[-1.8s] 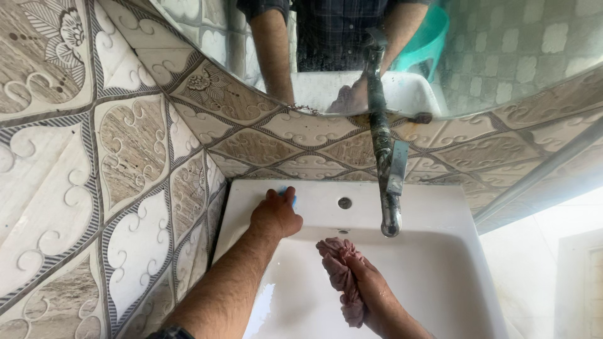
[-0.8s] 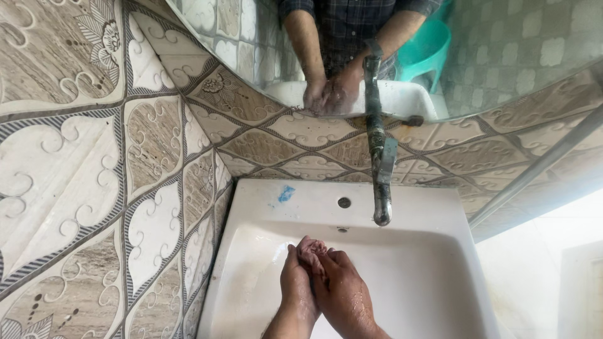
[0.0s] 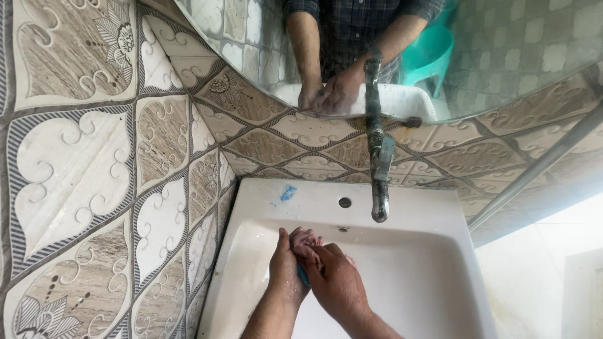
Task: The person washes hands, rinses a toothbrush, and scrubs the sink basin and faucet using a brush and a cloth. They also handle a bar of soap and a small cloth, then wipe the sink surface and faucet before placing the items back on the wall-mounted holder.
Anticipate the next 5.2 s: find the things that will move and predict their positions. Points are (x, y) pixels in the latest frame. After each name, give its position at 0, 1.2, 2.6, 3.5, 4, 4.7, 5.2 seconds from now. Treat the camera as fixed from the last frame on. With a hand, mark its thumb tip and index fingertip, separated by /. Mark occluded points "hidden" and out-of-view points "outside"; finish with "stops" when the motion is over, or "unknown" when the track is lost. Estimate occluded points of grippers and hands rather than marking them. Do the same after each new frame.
blue soap bar: (302, 274) (300, 276) (301, 234) (308, 256) (197, 230) hidden hidden
pink cloth: (307, 247) (333, 271) (340, 257) (353, 267) (313, 257) (230, 251) outside
left hand: (279, 232)/(306, 230) (272, 242)/(303, 237) (302, 231)/(302, 226) (333, 260)/(315, 241) (220, 284)/(180, 219) unknown
right hand: (310, 258)/(307, 250) (335, 245)/(324, 246) (341, 235)/(332, 243) (345, 238)/(334, 248) (307, 221)/(300, 236) (214, 188)/(202, 212) unknown

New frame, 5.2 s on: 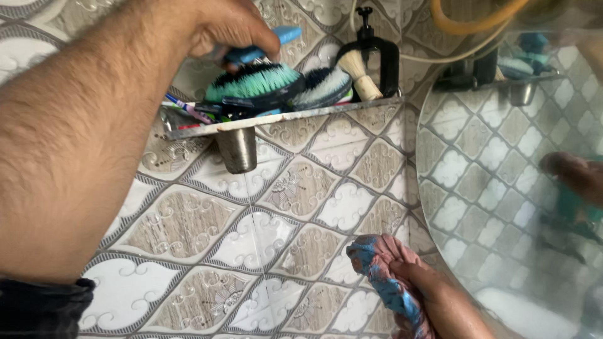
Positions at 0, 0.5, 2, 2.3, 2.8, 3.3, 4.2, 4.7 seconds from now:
blue soap bar: (266, 45) (275, 57) hidden hidden hidden hidden hidden hidden
pink cloth: (388, 278) (357, 231) (428, 298) outside outside outside outside outside
left hand: (279, 57)/(266, 59) (270, 65)/(261, 62) (372, 249)/(370, 227) outside outside outside stops
right hand: (394, 258)/(381, 258) (364, 219)/(354, 224) (436, 266)/(426, 276) outside outside outside outside outside

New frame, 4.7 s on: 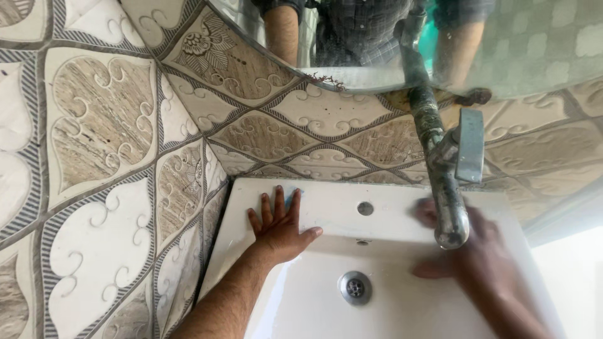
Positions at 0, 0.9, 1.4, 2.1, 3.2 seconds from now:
pink cloth: (429, 215) (340, 197) (396, 192) (317, 205) (350, 204)
left hand: (320, 231)/(294, 190) (323, 233)/(298, 194) (324, 232)/(299, 192) (314, 236)/(295, 197) (403, 224)/(383, 196)
right hand: (434, 223)/(438, 211) (344, 216)/(347, 196) (398, 208)/(407, 195) (352, 210)/(339, 206) (426, 243)/(436, 207)

